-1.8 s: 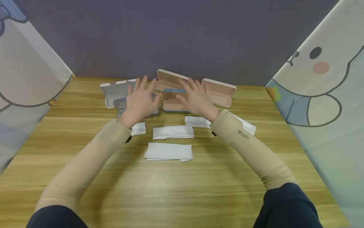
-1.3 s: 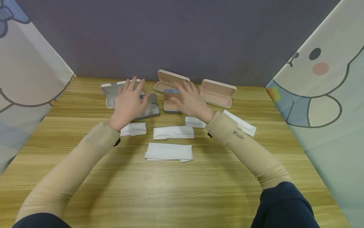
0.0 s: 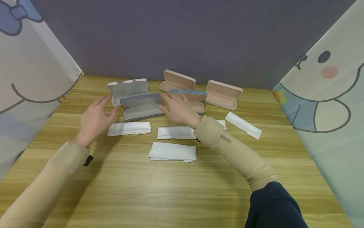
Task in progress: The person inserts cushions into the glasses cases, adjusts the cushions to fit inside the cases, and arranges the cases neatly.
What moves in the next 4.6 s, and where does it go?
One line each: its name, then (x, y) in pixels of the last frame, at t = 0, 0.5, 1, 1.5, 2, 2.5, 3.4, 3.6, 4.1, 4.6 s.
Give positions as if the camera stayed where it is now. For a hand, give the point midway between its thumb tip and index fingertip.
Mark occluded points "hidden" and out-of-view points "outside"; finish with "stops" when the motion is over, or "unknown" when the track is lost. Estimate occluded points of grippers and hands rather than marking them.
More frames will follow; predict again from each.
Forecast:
folded white tissue cushion: (130, 129) (130, 129) (130, 129) (130, 129) (130, 129) (133, 128) (132, 129) (134, 129) (136, 129) (140, 123)
left hand: (110, 101) (106, 109) (106, 115) (107, 121) (108, 124) (108, 128) (108, 130) (108, 130) (106, 130) (107, 125)
right hand: (157, 100) (148, 110) (145, 119) (142, 124) (146, 131) (146, 127) (148, 128) (147, 127) (145, 126) (149, 118)

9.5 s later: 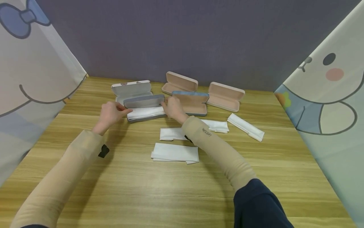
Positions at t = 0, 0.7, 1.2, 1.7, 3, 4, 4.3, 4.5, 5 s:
left hand: (124, 112) (123, 105) (123, 103) (122, 104) (122, 108) stops

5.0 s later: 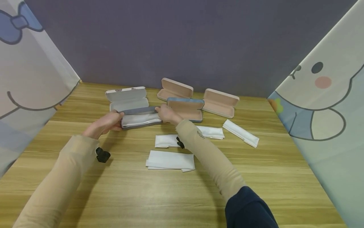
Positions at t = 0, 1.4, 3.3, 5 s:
dark gray glasses case: (140, 115) (140, 115) (140, 117) (126, 131)
left hand: (117, 114) (118, 117) (120, 119) (101, 139)
right hand: (154, 112) (156, 111) (157, 118) (142, 132)

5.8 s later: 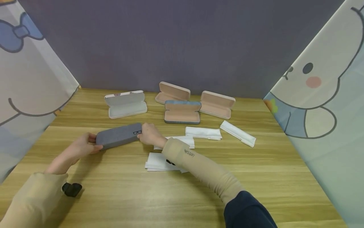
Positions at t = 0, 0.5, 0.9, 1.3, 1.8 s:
left hand: (93, 145) (91, 138) (98, 124) (114, 115) unknown
right hand: (137, 140) (138, 137) (144, 124) (152, 116) unknown

